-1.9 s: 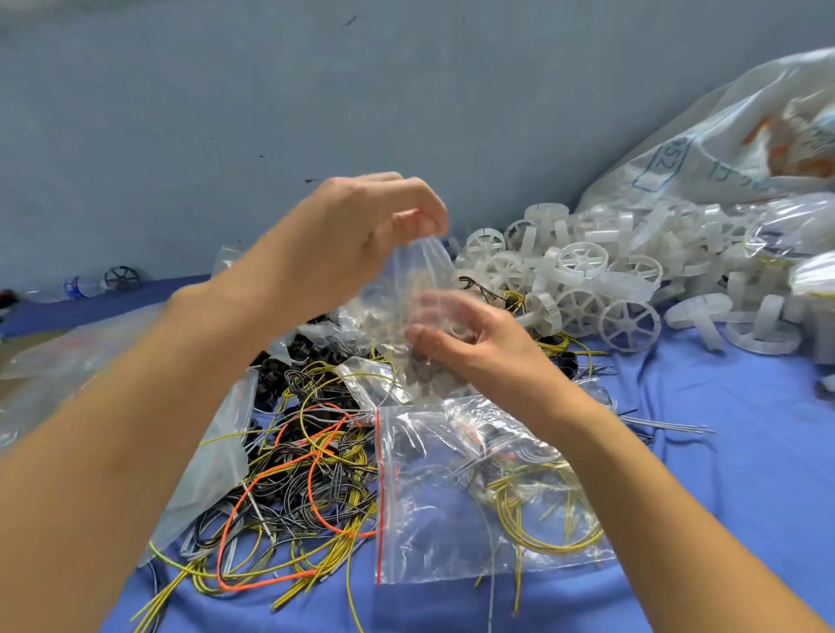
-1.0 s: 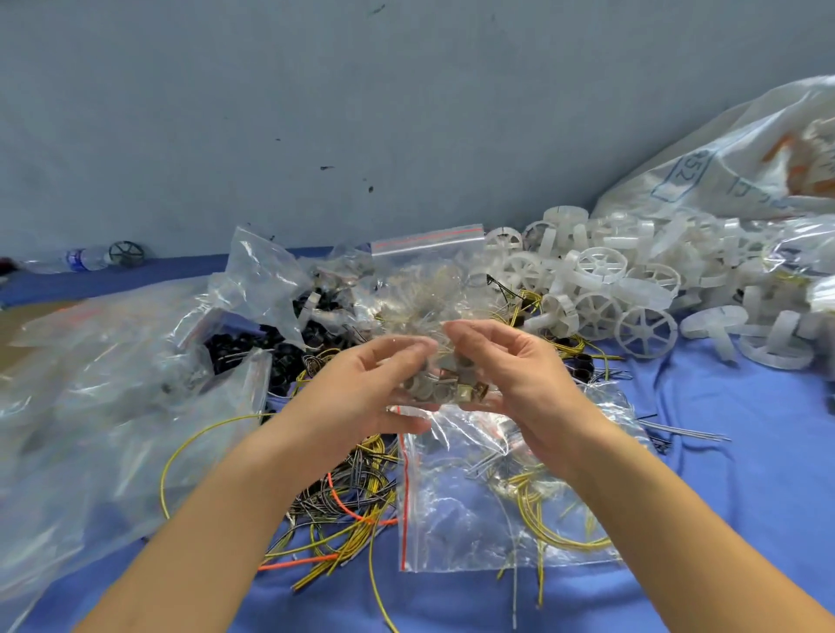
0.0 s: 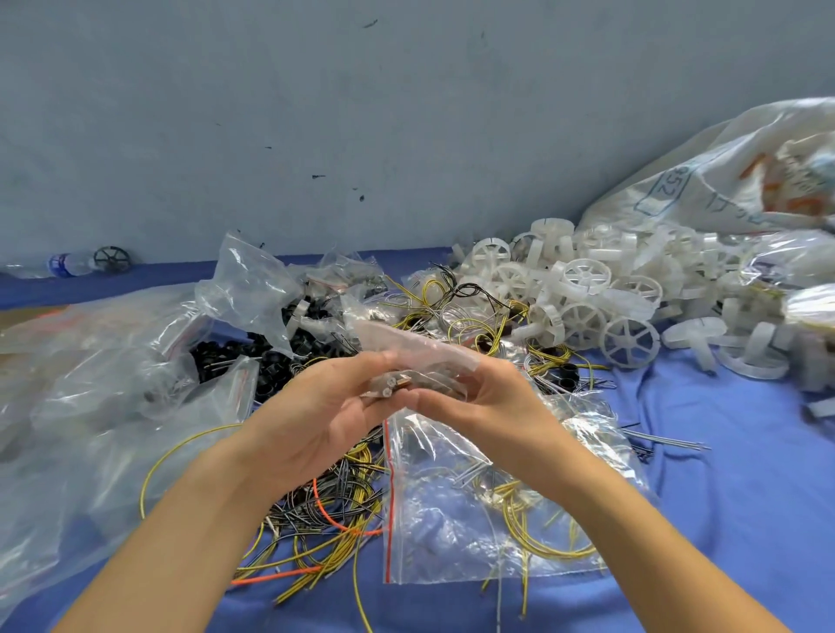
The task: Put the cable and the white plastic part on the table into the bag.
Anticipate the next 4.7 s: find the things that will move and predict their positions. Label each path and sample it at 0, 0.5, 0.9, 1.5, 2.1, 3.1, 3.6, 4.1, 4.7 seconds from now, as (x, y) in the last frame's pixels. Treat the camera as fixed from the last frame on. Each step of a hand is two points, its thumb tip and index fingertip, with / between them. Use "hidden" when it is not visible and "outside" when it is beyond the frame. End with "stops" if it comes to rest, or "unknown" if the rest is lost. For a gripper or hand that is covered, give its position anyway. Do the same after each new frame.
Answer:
small zip bag of metal parts: (417, 363) (421, 357) (405, 362) (416, 371) (317, 431) (390, 447) (439, 490) (491, 535) (491, 535)
large clear zip bag with red seal and cables: (498, 496) (498, 496) (498, 496) (498, 496) (498, 496) (505, 479) (513, 484) (511, 506) (511, 506)
left hand: (401, 360)/(427, 362) (409, 371)/(424, 353) (382, 357)/(401, 359) (413, 375)/(418, 348) (291, 427)/(307, 416) (378, 446)/(393, 429) unknown
right hand: (405, 397)/(399, 362) (428, 371)/(416, 363) (420, 371)/(405, 355) (417, 371)/(415, 367) (420, 427)/(367, 442) (431, 407)/(418, 412) (420, 438)/(391, 446) (463, 378)/(437, 391) (611, 340)/(584, 326)

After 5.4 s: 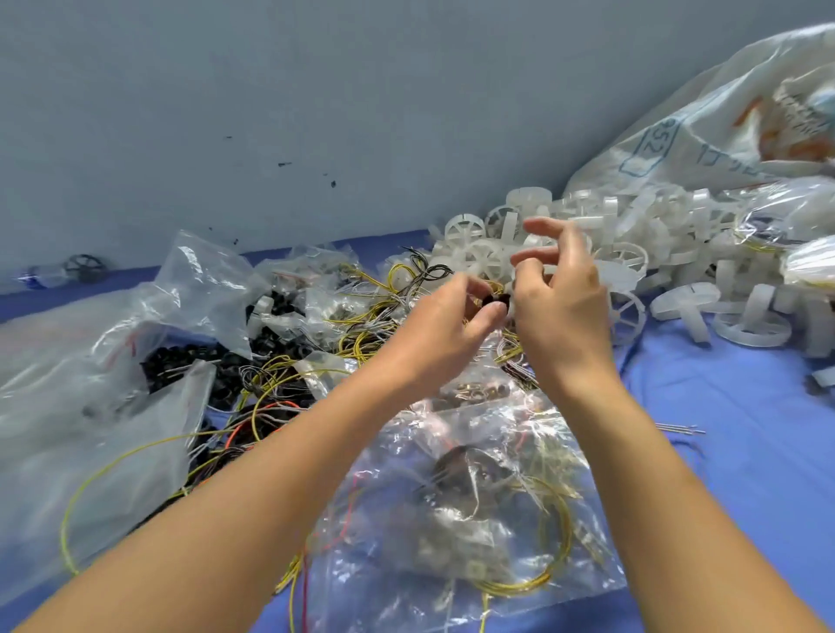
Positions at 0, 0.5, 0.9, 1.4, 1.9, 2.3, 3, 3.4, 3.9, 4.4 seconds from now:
large clear zip bag with red seal and cables: (459, 519) (459, 519) (467, 523) (455, 517) (442, 527) stops
small black plastic part: (496, 304) (264, 476) (290, 498) (341, 593) stops
white plastic wheel with stem: (515, 304) (515, 304) (515, 304) (515, 304) (515, 304) (515, 304) (493, 281) (348, 307) (274, 421) (322, 470)
left hand: (503, 302)/(495, 299) (271, 481)/(267, 488) (309, 508)/(310, 495) (319, 559)/(351, 561) (318, 368)/(345, 360) (354, 351)/(377, 343) (324, 332)/(347, 321) (264, 326)/(294, 325) (212, 404)/(237, 413) (259, 458)/(279, 475)
right hand: (532, 260)/(521, 222) (339, 435)/(267, 434) (332, 458)/(324, 471) (343, 425)/(299, 419) (468, 343)/(456, 322) (528, 329)/(517, 315) (480, 271)/(469, 264) (332, 313)/(322, 301) (322, 424)/(272, 436) (324, 460)/(307, 484)

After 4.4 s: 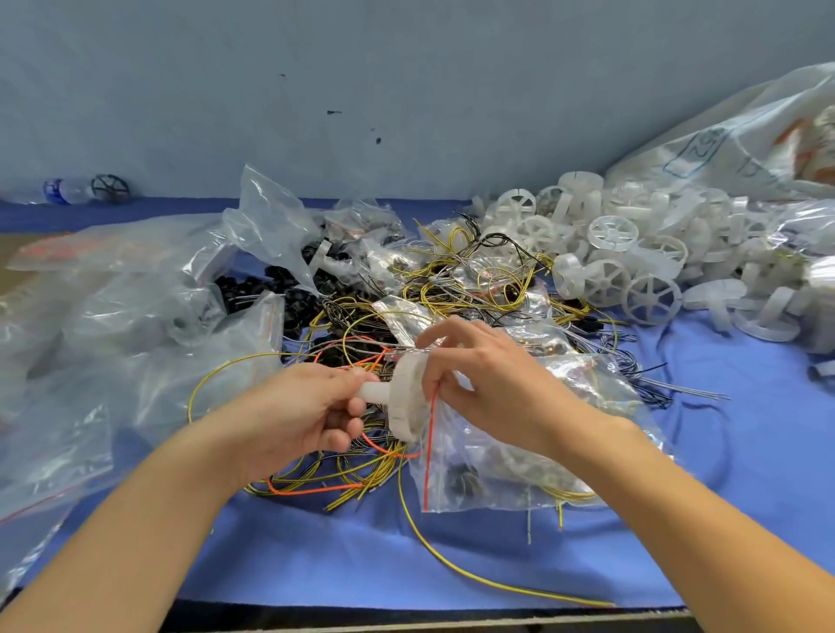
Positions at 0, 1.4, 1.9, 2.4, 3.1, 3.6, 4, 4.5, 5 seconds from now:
large clear zip bag with red seal and cables: (538, 437) (545, 413) (557, 414) (520, 415) (504, 401) stops
white plastic wheel with stem: (406, 395) hidden hidden (604, 379) (581, 372) stops
white plastic wheel with stem: (568, 277) (568, 277) (568, 277) (568, 277) (568, 277) (568, 277) (566, 263) (575, 269) (500, 188)
right hand: (432, 380)/(423, 396) (435, 366)/(416, 381) (435, 382)/(412, 397) (558, 284)/(534, 276) (567, 293)/(566, 279) (549, 289)/(553, 285) (550, 282)/(553, 275) (566, 250)/(554, 245) (495, 172)/(490, 154)

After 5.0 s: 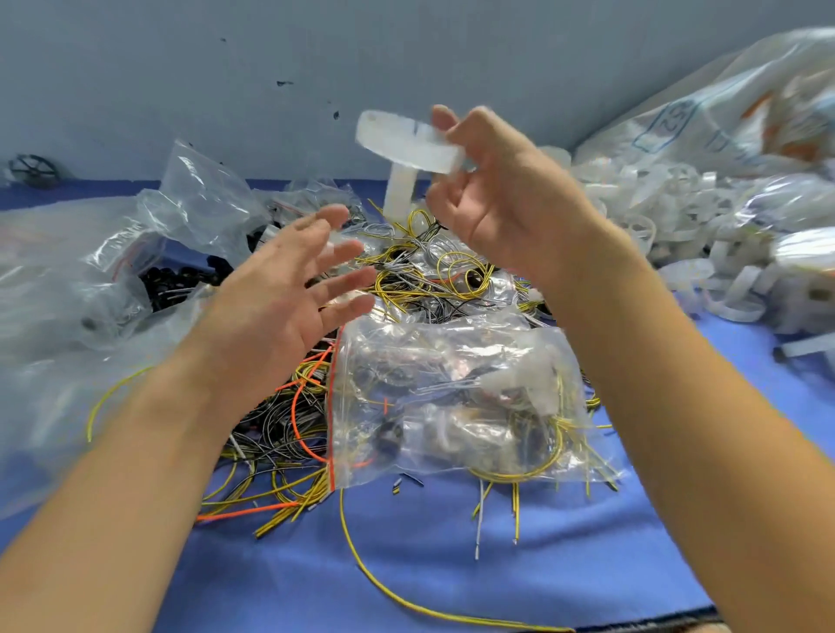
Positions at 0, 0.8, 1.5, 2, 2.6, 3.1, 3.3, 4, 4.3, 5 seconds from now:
large clear zip bag with red seal and cables: (459, 402) (459, 402) (470, 393) (470, 389) (466, 391) (460, 404) (457, 398) (442, 399) (445, 404) (436, 224)
small black plastic part: (388, 437) (388, 437) hidden hidden hidden hidden hidden (387, 426) (403, 384) (461, 227)
white plastic wheel with stem: (408, 147) (247, 381) (258, 339) (300, 380) (393, 389) (481, 399) (454, 392) hidden hidden hidden
left hand: (327, 218)/(351, 212) (271, 306)/(282, 342) (263, 280)/(279, 286) (326, 298)/(341, 300) (401, 365)/(408, 357) (441, 353)/(420, 369) (390, 372)/(399, 356) (372, 467)/(367, 470) (356, 422)/(351, 430) (315, 103)/(311, 112)
right hand: (438, 140)/(431, 118) (390, 324)/(356, 306) (364, 373)/(342, 371) (376, 349)/(356, 352) (353, 353)/(342, 366) (463, 263)/(420, 242) (522, 243)/(492, 215) (370, 306)/(386, 339) (355, 317)/(392, 344) (535, 73)/(514, 109)

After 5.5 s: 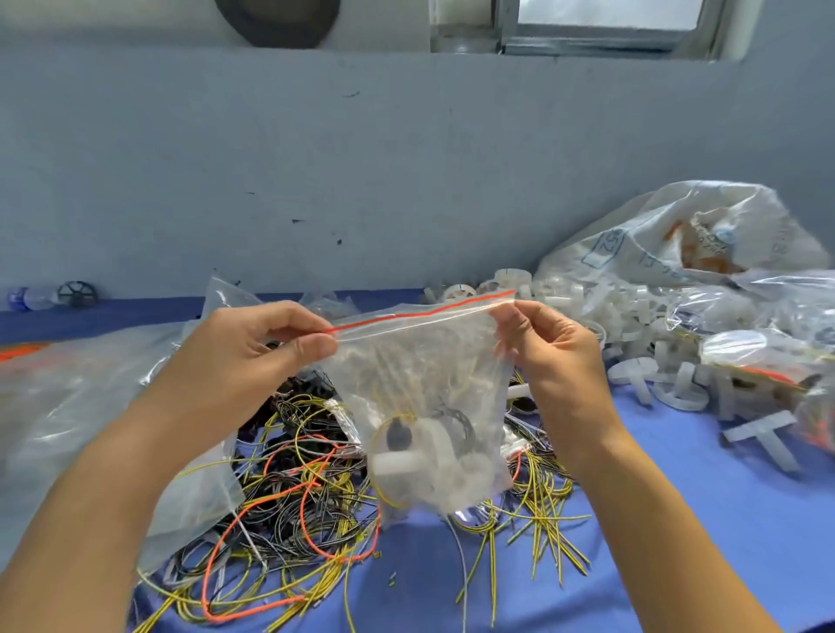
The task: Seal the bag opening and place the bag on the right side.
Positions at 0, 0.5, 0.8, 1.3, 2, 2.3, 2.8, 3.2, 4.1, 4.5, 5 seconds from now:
large clear zip bag with red seal and cables: (424, 402) (427, 463) (440, 462) (441, 472) (435, 473) (430, 477) (422, 477) (414, 474) (398, 469) (402, 471) (412, 470)
small black plastic part: (398, 435) (398, 487) (411, 479) (410, 484) (404, 484) hidden hidden hidden (381, 480) hidden hidden
left hand: (334, 345)/(344, 337) (355, 347)/(354, 324) (374, 353)/(373, 329) (387, 361)/(393, 346) (386, 362)/(388, 358) (390, 362)/(393, 361) (400, 371)/(404, 370) (399, 372)/(400, 375) (418, 359)/(420, 388) (419, 364)/(412, 371) (417, 346)/(416, 352)
right hand: (498, 305)/(484, 315) (490, 334)/(472, 339) (459, 294)/(451, 298) (392, 362)/(392, 355) (404, 357)/(397, 353) (401, 363)/(394, 356) (409, 360)/(402, 356) (419, 358)/(411, 354) (419, 353)/(410, 353) (413, 353)/(405, 354) (424, 345)/(417, 355)

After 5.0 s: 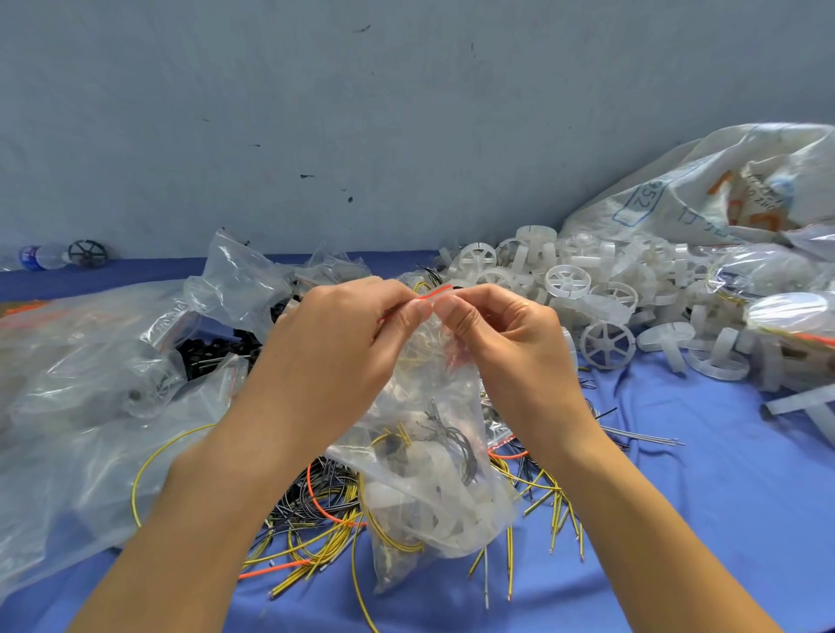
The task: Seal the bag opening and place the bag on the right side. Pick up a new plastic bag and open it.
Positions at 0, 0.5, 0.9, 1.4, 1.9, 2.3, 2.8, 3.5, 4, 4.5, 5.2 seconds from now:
large clear zip bag with red seal and cables: (424, 437) (427, 439) (433, 427) (447, 413) (763, 347) outside (783, 336) (766, 345) (822, 331) hidden hidden
small black plastic part: hidden hidden hidden hidden (536, 379) (771, 408) hidden hidden hidden hidden hidden
left hand: (431, 298)/(430, 306) (429, 300)/(421, 315) (398, 313)/(397, 322) (339, 323)/(350, 332) (427, 171)/(420, 196) (747, 201)/(757, 228) (751, 257)/(744, 269) (793, 257)/(783, 252) (479, 287)/(457, 299) (90, 427)/(91, 439) (37, 445)/(54, 453)
right hand: (440, 299)/(431, 310) (430, 305)/(418, 317) (463, 293)/(444, 307) (508, 279)/(486, 292) (700, 222)/(695, 234) outside outside outside (502, 270)/(505, 252) (211, 422)/(232, 395) (212, 467)/(221, 433)

